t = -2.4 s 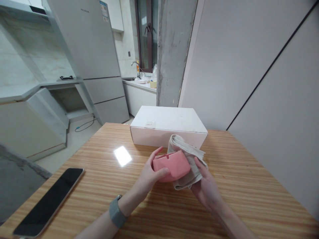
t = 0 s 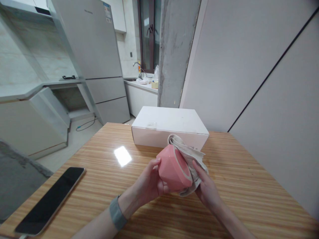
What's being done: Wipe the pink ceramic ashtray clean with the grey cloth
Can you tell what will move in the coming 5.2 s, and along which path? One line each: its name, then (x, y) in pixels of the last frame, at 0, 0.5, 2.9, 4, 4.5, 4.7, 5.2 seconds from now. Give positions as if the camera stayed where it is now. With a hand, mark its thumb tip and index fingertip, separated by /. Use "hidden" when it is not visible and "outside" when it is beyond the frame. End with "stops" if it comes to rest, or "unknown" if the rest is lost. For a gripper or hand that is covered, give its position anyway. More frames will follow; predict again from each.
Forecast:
left hand: (161, 159)/(175, 162) (162, 160)/(172, 158) (166, 160)/(163, 149) (164, 160)/(173, 161) (173, 169)/(164, 151) (163, 156)/(164, 151) (168, 165)/(170, 158)

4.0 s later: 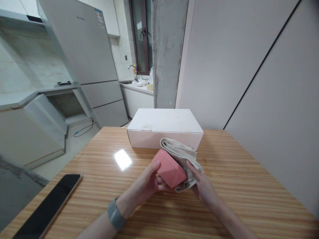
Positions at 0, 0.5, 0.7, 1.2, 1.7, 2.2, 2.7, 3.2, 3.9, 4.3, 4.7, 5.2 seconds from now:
grey cloth: (185, 160) (183, 160) (186, 159) (187, 157) (187, 159) (186, 160) (184, 158) (179, 164) (181, 165) (180, 164) (181, 159) (179, 166)
left hand: (160, 161)/(169, 162) (168, 170)/(160, 152) (158, 157)/(160, 152) (163, 166)/(166, 158) (163, 160)/(162, 153) (162, 165)/(160, 154) (164, 174)/(167, 155) (157, 160)/(168, 161) (160, 162)/(167, 160) (168, 169)/(161, 153) (179, 193)/(167, 153) (171, 177)/(157, 149)
right hand: (185, 161)/(178, 158) (184, 163)/(179, 159) (187, 158)/(180, 156) (188, 159)/(181, 157) (188, 158)/(181, 157) (190, 156)/(183, 155) (184, 161)/(174, 156) (180, 171)/(175, 171) (180, 175)/(174, 170) (182, 168)/(174, 164) (184, 157)/(176, 157) (182, 165)/(172, 163)

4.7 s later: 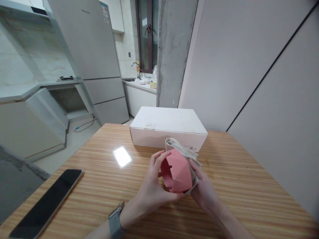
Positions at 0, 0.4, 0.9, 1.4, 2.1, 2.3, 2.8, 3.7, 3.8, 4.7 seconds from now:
pink ceramic ashtray: (176, 171) (170, 165) (167, 163) (163, 159) (167, 164) (176, 167) (217, 172) stops
grey cloth: (188, 160) (186, 167) (188, 166) (188, 164) (239, 227) (247, 232) (251, 238) stops
left hand: (182, 194)/(171, 152) (174, 177)/(159, 148) (174, 178)/(153, 144) (165, 171)/(160, 145) (172, 176)/(164, 146) (181, 181)/(173, 148) (229, 192)/(215, 152) (177, 192)/(178, 202) (168, 199)/(167, 214) (166, 213)/(162, 230)
right hand: (188, 158)/(179, 157) (186, 166)/(176, 163) (190, 157)/(184, 154) (194, 154)/(188, 152) (243, 208)/(236, 207) (248, 216)/(240, 200) (280, 220)/(265, 209) (194, 212)/(191, 226) (181, 210)/(182, 225) (173, 217)/(176, 237)

